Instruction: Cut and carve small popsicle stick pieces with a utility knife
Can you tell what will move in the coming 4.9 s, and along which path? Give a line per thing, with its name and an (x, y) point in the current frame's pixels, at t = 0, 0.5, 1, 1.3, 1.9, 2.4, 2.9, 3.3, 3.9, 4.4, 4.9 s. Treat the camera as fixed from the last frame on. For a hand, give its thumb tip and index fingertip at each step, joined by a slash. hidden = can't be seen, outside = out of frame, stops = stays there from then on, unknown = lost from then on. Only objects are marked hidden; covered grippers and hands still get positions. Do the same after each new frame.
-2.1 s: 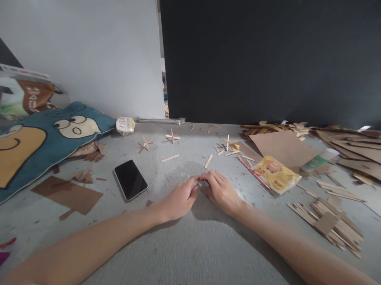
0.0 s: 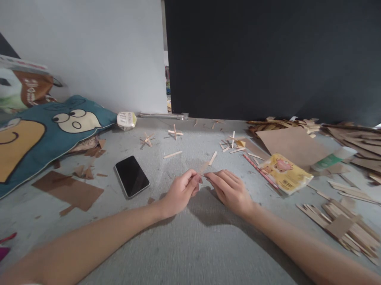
left hand: (200, 175)/(196, 187) (201, 176)/(197, 187) (201, 176)/(198, 189) (204, 178)/(198, 189) (203, 177)/(198, 188) (202, 176)/(198, 188) (201, 177)/(198, 189) (202, 177)/(198, 189) (199, 172)/(198, 184) (201, 175)/(201, 177) (202, 175)/(195, 181)
right hand: (211, 181)/(203, 179) (211, 182)/(201, 178) (211, 182)/(201, 179) (212, 184)/(200, 179) (211, 183)/(199, 177) (212, 182)/(199, 177) (211, 182)/(199, 177) (211, 182)/(198, 177) (213, 179)/(201, 171) (212, 178)/(201, 172) (211, 178)/(202, 175)

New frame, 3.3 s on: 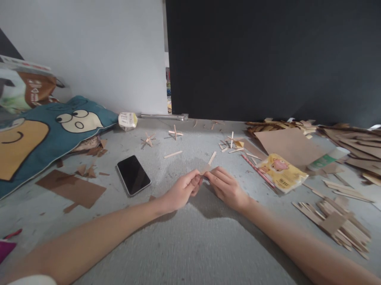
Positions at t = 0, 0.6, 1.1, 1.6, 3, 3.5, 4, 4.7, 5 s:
left hand: (202, 176)/(198, 187) (199, 171)/(198, 183) (201, 173)/(201, 175) (201, 174)/(195, 180) (200, 178)/(202, 169) (200, 179)/(202, 170) (200, 180)/(204, 170) (201, 174)/(202, 182) (200, 173)/(200, 180)
right hand: (211, 181)/(198, 175) (212, 178)/(201, 170) (211, 177)/(201, 171) (210, 177)/(202, 174) (201, 180)/(206, 198) (201, 180)/(205, 198) (200, 182)/(206, 200) (199, 183)/(204, 198) (200, 182)/(204, 197)

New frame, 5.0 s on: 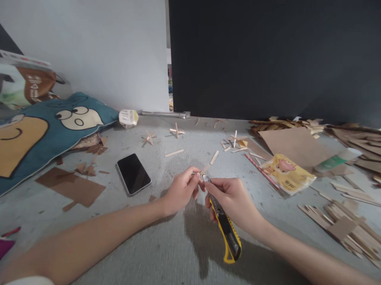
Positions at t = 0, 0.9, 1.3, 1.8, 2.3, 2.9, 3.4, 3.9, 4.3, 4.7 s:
notched wooden popsicle stick piece: (202, 172) (201, 171) (203, 171) (203, 173) (202, 176) (203, 175) (198, 164) (195, 161) (189, 160) (191, 160)
short wooden popsicle stick piece: (214, 158) (214, 158) (214, 158) (214, 158) (214, 158) (214, 158) (214, 158) (211, 156) (216, 154) (193, 166)
yellow and black utility knife: (225, 226) (222, 223) (228, 219) (225, 181) (220, 185) (216, 183) (218, 183) (225, 188) (225, 188) hidden
left hand: (201, 173)/(202, 180) (201, 174)/(197, 183) (201, 175)/(200, 182) (202, 177)/(204, 179) (206, 181)/(206, 184) (204, 182)/(207, 185) (198, 169)/(198, 172) (197, 166)/(194, 170) (192, 166)/(194, 164) (192, 168)/(197, 166)
right hand: (202, 183)/(205, 198) (201, 182)/(204, 199) (204, 179)/(203, 192) (208, 175)/(207, 177) (207, 179)/(204, 179) (209, 179)/(205, 177) (209, 178)/(207, 176) (215, 160)/(208, 159) (213, 156)/(215, 162) (193, 166)/(200, 181)

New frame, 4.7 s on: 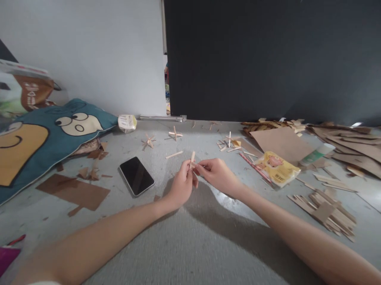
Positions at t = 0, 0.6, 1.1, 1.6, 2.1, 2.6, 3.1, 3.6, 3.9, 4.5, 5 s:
notched wooden popsicle stick piece: (192, 160) (195, 162) (196, 163) (197, 164) (194, 162) (197, 163) (193, 162) (196, 162) (199, 163) (197, 162) (200, 166)
short wooden popsicle stick piece: (195, 165) (197, 167) (198, 168) (200, 168) (198, 167) (198, 167) (197, 168) (197, 167) (194, 164) (196, 168) (203, 163)
left hand: (193, 168)/(197, 165) (194, 180)/(198, 171) (195, 180)/(200, 172) (195, 184)/(202, 171) (194, 173)/(198, 167) (196, 175)/(199, 165) (194, 171)/(196, 162) (195, 173)/(200, 162) (196, 178)/(202, 164) (197, 173)/(200, 165) (203, 174)/(203, 172)
right hand: (194, 165)/(201, 179) (196, 169)/(205, 180) (198, 169)/(206, 180) (201, 171)/(208, 181) (202, 171)/(209, 181) (200, 172)/(204, 184) (197, 172)/(201, 184) (199, 171)/(205, 185) (199, 169)/(206, 184) (196, 167)/(204, 184) (199, 171)/(202, 177)

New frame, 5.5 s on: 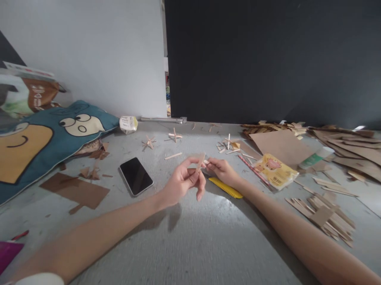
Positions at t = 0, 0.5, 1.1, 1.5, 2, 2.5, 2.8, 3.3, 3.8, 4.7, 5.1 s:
notched wooden popsicle stick piece: (201, 163) (196, 162) (190, 161) (184, 156) (185, 157) (183, 154) (176, 152) (182, 159) (184, 161) (185, 160) (192, 160)
short wooden popsicle stick piece: (206, 162) (206, 159) (205, 158) (204, 158) (201, 157) (197, 161) (197, 159) (194, 166) (197, 164) (199, 155) (204, 154)
short wooden popsicle stick piece: (173, 156) (173, 156) (173, 156) (173, 156) (173, 156) (173, 156) (173, 156) (173, 156) (173, 156) (180, 160) (181, 155)
left hand: (203, 174)/(202, 169) (197, 169)/(195, 165) (192, 165)/(186, 170) (187, 160)/(184, 162) (189, 161)/(183, 168) (185, 158)/(178, 168) (178, 156)/(180, 161) (183, 158)/(185, 164) (178, 161)/(181, 158) (177, 164)/(176, 171) (173, 158)/(172, 164)
right hand: (204, 165)/(210, 173) (205, 160)/(209, 169) (205, 160)/(206, 168) (205, 161)/(204, 162) (204, 160)/(204, 164) (203, 163)/(202, 170) (205, 161)/(200, 165) (203, 168)/(202, 171) (204, 164)/(202, 165) (208, 157)/(208, 158) (209, 156)/(209, 157)

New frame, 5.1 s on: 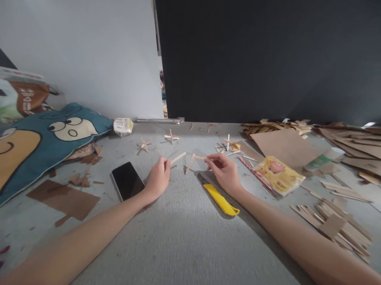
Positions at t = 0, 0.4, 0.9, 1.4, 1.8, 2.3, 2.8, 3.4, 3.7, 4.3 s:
short wooden popsicle stick piece: (201, 158) (203, 153) (192, 177) (194, 179) (191, 179) (190, 184) (192, 184) stops
yellow and black utility knife: (219, 199) (219, 199) (219, 199) (219, 199) (219, 199) (220, 192) (230, 184) (241, 173) stops
red pencil: (255, 174) (255, 174) (255, 174) (244, 164) (244, 170) (238, 166) (229, 159) (233, 179) (226, 189) (225, 189)
left hand: (169, 162)/(168, 169) (172, 163)/(172, 165) (185, 183)/(191, 178) (187, 182)/(193, 181) (188, 181)/(195, 171) (191, 184)/(196, 176) (195, 187)/(196, 176) (195, 196)/(197, 174) stops
right hand: (207, 160)/(207, 161) (210, 157)/(212, 158) (196, 177)/(195, 179) (237, 157)/(240, 155) (244, 168)/(241, 168) (216, 190)/(218, 190) (227, 163)/(214, 157) (211, 175)/(203, 179) (204, 182)/(199, 186) (203, 184)/(198, 185)

